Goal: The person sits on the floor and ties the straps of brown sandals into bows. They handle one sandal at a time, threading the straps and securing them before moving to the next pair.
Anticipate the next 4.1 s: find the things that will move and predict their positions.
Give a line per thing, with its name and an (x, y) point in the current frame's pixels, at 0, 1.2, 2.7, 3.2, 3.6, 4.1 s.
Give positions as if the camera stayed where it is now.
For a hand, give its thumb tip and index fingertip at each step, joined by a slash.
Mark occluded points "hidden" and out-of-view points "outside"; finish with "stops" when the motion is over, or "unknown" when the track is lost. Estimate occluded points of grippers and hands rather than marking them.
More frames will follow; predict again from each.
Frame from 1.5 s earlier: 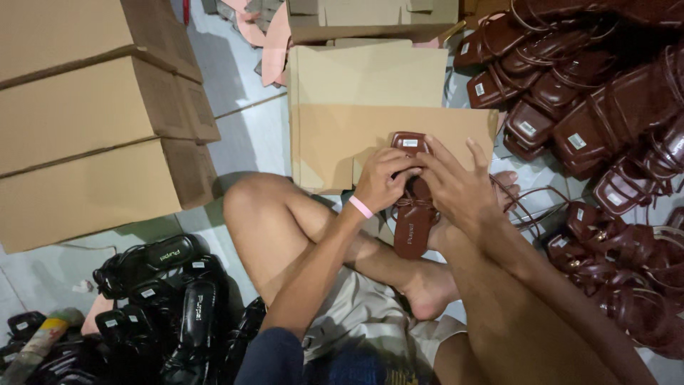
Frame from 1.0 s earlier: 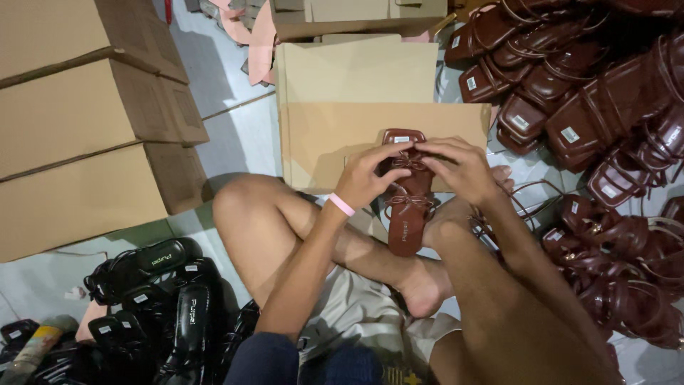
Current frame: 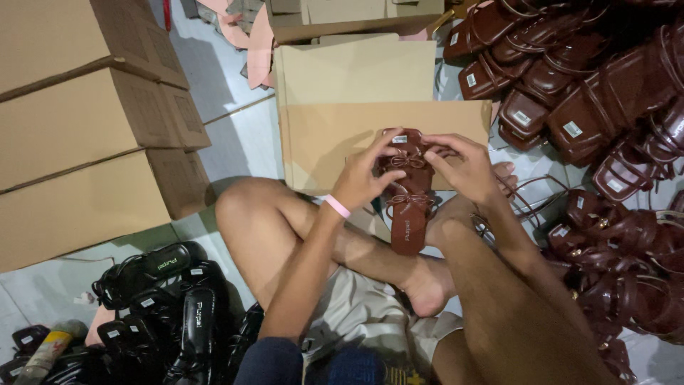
left hand: (404, 173)/(402, 129) (400, 149)/(397, 148) (414, 162)/(414, 147) (413, 162)/(413, 153) (419, 171)/(419, 152) (417, 165)/(420, 156)
right hand: (429, 156)/(425, 137) (404, 164)/(409, 155) (426, 163)/(426, 155) (431, 177)/(430, 163) (432, 166)/(424, 152) (438, 174)/(416, 157)

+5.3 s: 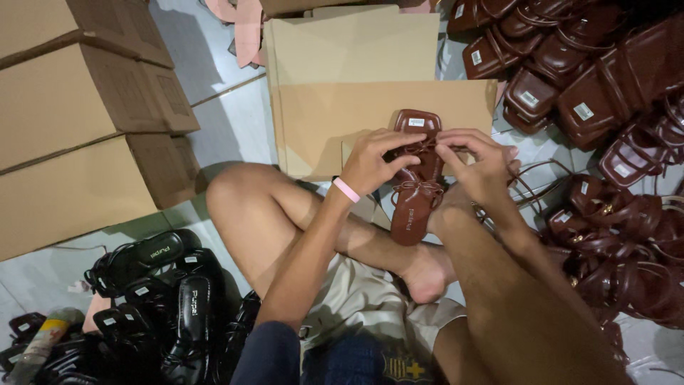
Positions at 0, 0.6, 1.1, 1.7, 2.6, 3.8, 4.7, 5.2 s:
left hand: (416, 162)/(421, 136) (416, 153)/(416, 134) (421, 160)/(424, 132) (425, 151)/(420, 139) (420, 157)/(420, 123) (403, 149)/(405, 141) (403, 151)/(408, 144) (399, 150)/(402, 143)
right hand: (439, 150)/(441, 141) (429, 147)/(432, 142) (434, 142)/(428, 131) (434, 136)/(429, 130) (450, 135)/(449, 113) (422, 152)/(420, 131) (420, 159)/(425, 130) (421, 150)/(421, 135)

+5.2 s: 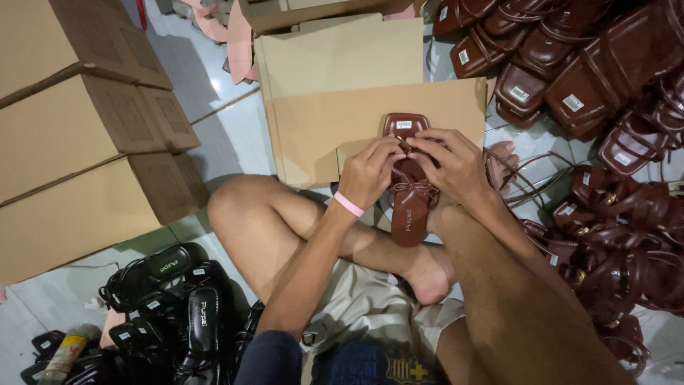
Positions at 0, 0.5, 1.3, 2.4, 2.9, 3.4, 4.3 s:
left hand: (393, 156)/(395, 149) (408, 162)/(397, 122) (419, 155)/(411, 142) (412, 158)/(411, 145) (414, 159)/(411, 146) (408, 166)/(407, 122) (408, 164)/(407, 117)
right hand: (415, 155)/(413, 140) (434, 152)/(441, 133) (432, 142)/(428, 137) (423, 150)/(429, 146) (425, 152)/(432, 148) (443, 151)/(436, 140) (442, 144)/(437, 132)

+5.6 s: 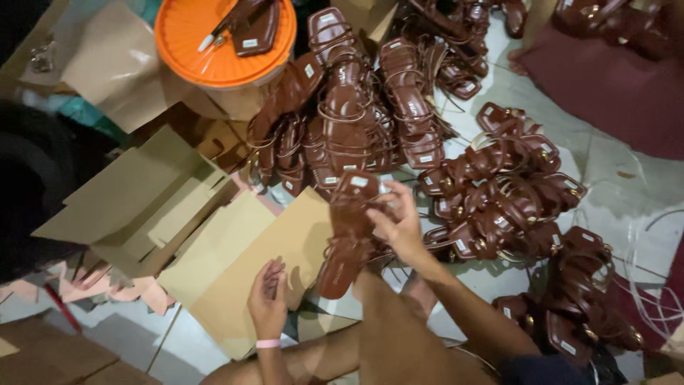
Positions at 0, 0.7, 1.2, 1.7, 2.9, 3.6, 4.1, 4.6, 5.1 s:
brown sandal with two bows: (347, 235) (313, 277) (311, 238) (422, 174) (404, 205) (295, 241) (275, 252) (200, 298) (233, 293)
brown strappy sandal: (406, 91) (406, 91) (406, 91) (406, 91) (406, 91) (406, 91) (400, 83) (436, 60) (262, 248)
left hand: (284, 277)/(272, 263) (317, 299)/(306, 270) (314, 288)/(298, 266) (269, 290)/(259, 275) (284, 285)/(270, 260) (304, 274)/(287, 256) (281, 283)/(266, 268) (214, 321)/(198, 311) (247, 314)/(207, 317)
right hand: (372, 215)/(386, 187) (339, 247)/(333, 218) (349, 261)/(350, 239) (441, 200)/(432, 195) (419, 240)/(413, 224) (394, 175)/(393, 158) (411, 76)/(411, 67) (461, 55)/(473, 39) (296, 246)/(286, 232)

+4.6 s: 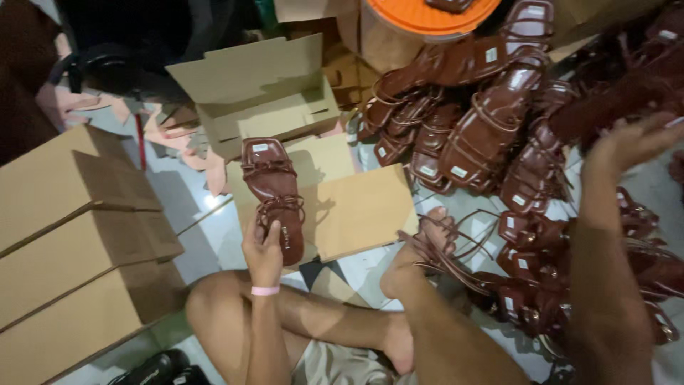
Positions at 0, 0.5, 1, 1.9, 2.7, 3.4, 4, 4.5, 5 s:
brown sandal with two bows: (275, 200) (302, 212) (295, 205) stops
brown strappy sandal: (615, 107) (366, 185) (361, 192) stops
thin brown strap: hidden hidden (447, 240) (474, 221) (386, 145) (357, 161) (363, 181) (362, 196) (385, 234)
left hand: (276, 225)/(267, 209) (304, 236)/(272, 218) (347, 229)/(347, 216) (360, 235)/(361, 225) (359, 231)/(360, 218) (355, 216)/(364, 199) (362, 213)/(361, 208) (362, 213)/(362, 203) (356, 205)/(355, 199)
right hand: (640, 115)/(667, 105) (383, 203)/(380, 186) (439, 236)/(441, 231) (477, 218)/(473, 210) (396, 130)/(404, 111) (358, 151)/(356, 135) (365, 171)/(361, 163) (366, 187)/(359, 181) (398, 238)/(386, 233)

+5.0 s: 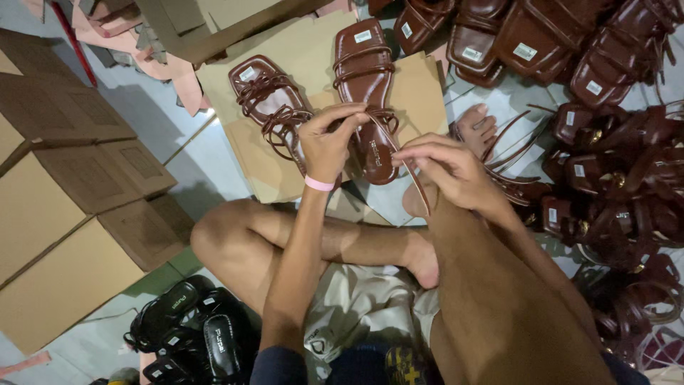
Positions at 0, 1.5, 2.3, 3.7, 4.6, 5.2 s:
thin brown strap: (401, 156) (401, 119) (394, 120) (400, 121) stops
left hand: (361, 117)/(361, 108) (375, 112)/(379, 104) (380, 114)/(385, 109) (384, 115)/(381, 119) (388, 120)/(381, 121) (389, 119)/(386, 117)
right hand: (417, 162)/(402, 156) (407, 161)/(410, 148) (395, 163)/(397, 157) (380, 147)/(377, 150) (376, 148)/(372, 150) (384, 140)/(381, 140)

